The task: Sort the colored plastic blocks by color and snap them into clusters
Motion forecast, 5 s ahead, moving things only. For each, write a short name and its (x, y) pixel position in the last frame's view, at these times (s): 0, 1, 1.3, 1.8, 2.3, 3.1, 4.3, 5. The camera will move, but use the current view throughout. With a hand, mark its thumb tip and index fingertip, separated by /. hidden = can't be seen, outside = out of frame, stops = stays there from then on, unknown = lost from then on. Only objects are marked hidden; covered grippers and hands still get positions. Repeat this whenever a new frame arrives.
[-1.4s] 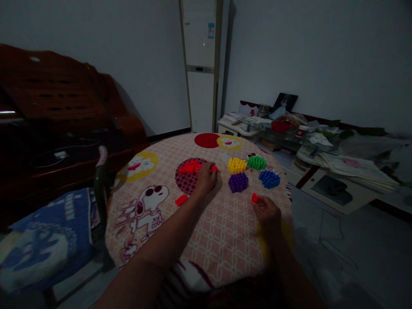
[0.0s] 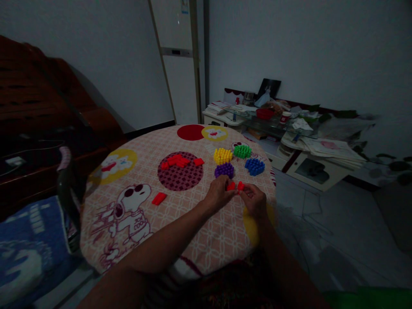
left hand: (235, 191)/(229, 189) (238, 195)/(238, 186) (237, 193)/(238, 182) (227, 178)/(227, 176) (185, 169)/(186, 165) (232, 190)/(232, 191) (183, 161)/(181, 152) (181, 167)/(178, 164)

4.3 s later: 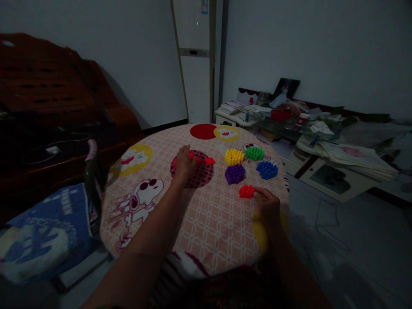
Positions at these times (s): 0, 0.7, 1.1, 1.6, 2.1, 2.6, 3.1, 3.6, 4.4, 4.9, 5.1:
red plastic block: hidden hidden (192, 167) (194, 174) (191, 171) (234, 185) (236, 192) stops
red plastic block: hidden hidden hidden hidden hidden (195, 168) (195, 168) (195, 168) (199, 166) (201, 165) (217, 167)
left hand: (195, 159)/(194, 150) (192, 165)/(190, 161) (188, 166)/(191, 164) (189, 176)/(194, 172) (190, 173)/(194, 169) (234, 187)/(234, 185) (239, 202)/(237, 192) (238, 197)/(241, 190) (215, 166)/(214, 163) (206, 170)/(203, 168) (218, 174)/(219, 167)

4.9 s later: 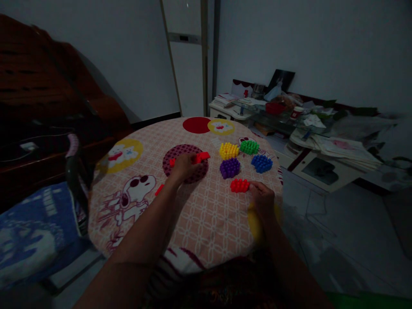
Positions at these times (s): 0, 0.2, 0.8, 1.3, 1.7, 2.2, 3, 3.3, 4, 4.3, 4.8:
red plastic block: (195, 160) (211, 161) (243, 189) (245, 190) (240, 186) (240, 191) (240, 191) hidden hidden hidden hidden
red plastic block: (160, 190) (160, 190) (160, 190) (160, 190) (160, 190) (160, 190) (212, 189) (235, 191) (243, 202) (240, 203) (236, 202)
left hand: (200, 165)/(197, 162) (212, 169)/(213, 161) (241, 192)/(243, 191) (245, 193)/(245, 192) (240, 187)/(240, 183) (169, 183)/(171, 178) (214, 185)/(218, 184) (237, 185)/(241, 184) (241, 202)/(246, 201) (241, 205)/(241, 201) (196, 156)/(195, 157)

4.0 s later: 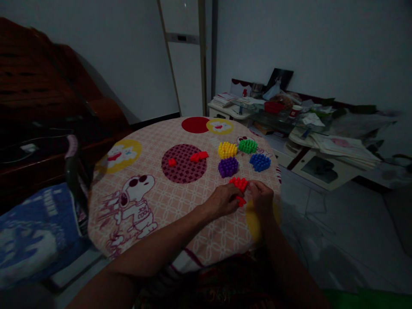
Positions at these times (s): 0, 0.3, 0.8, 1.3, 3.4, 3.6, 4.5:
red plastic block: (195, 158) (195, 158) (197, 157) (196, 160) (244, 193) stops
red plastic block: (203, 154) (203, 154) (203, 154) (203, 154) (205, 157) (207, 159) (224, 170)
left hand: (239, 200)/(244, 200) (239, 203)/(239, 200) (195, 156)/(194, 156) (197, 159)/(194, 162) (206, 159)/(204, 158) unknown

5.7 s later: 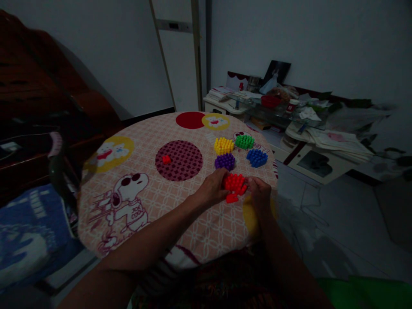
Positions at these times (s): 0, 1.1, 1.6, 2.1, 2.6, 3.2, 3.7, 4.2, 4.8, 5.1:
red plastic block: (166, 159) (166, 159) (166, 159) (166, 159) (179, 158) (194, 158) (241, 192) (239, 192) hidden hidden
left hand: (228, 192)/(230, 181) (234, 200)/(230, 199) (230, 194)/(227, 195) (233, 193)/(232, 192) (183, 151)/(181, 150) (196, 158)/(196, 156) (243, 194)/(242, 195) (244, 195)/(241, 188) (235, 201)/(239, 174) (235, 199)/(238, 175)

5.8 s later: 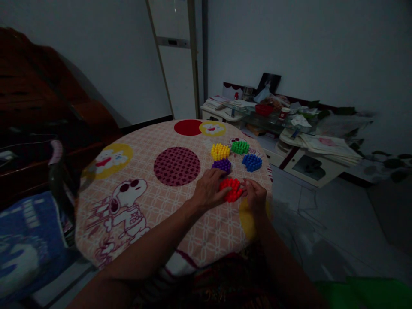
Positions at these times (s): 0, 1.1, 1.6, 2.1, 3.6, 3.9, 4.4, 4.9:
red block cluster: (231, 190) (184, 183) (176, 190) (165, 179) hidden hidden hidden hidden
purple block cluster: (222, 166) (222, 166) (186, 171) hidden hidden hidden hidden hidden
blue block cluster: (252, 162) (251, 164) (195, 179) (187, 163) hidden hidden hidden hidden
green block cluster: (240, 148) (240, 148) (240, 148) (234, 148) (185, 183) (185, 184) (180, 187) (170, 176)
left hand: (230, 188)/(226, 175) (210, 209)/(219, 187) (172, 158)/(176, 151) (204, 183)/(208, 175) (152, 161)/(151, 158) (155, 160)/(154, 156) (171, 152)/(177, 146) (138, 162)/(138, 167)
right hand: (247, 182)/(242, 180) (258, 152)/(257, 152) (188, 154)/(184, 149) (234, 136)/(237, 134) (190, 144)/(189, 141) (169, 153)/(168, 152) (195, 192)/(187, 181) (185, 173)/(179, 161)

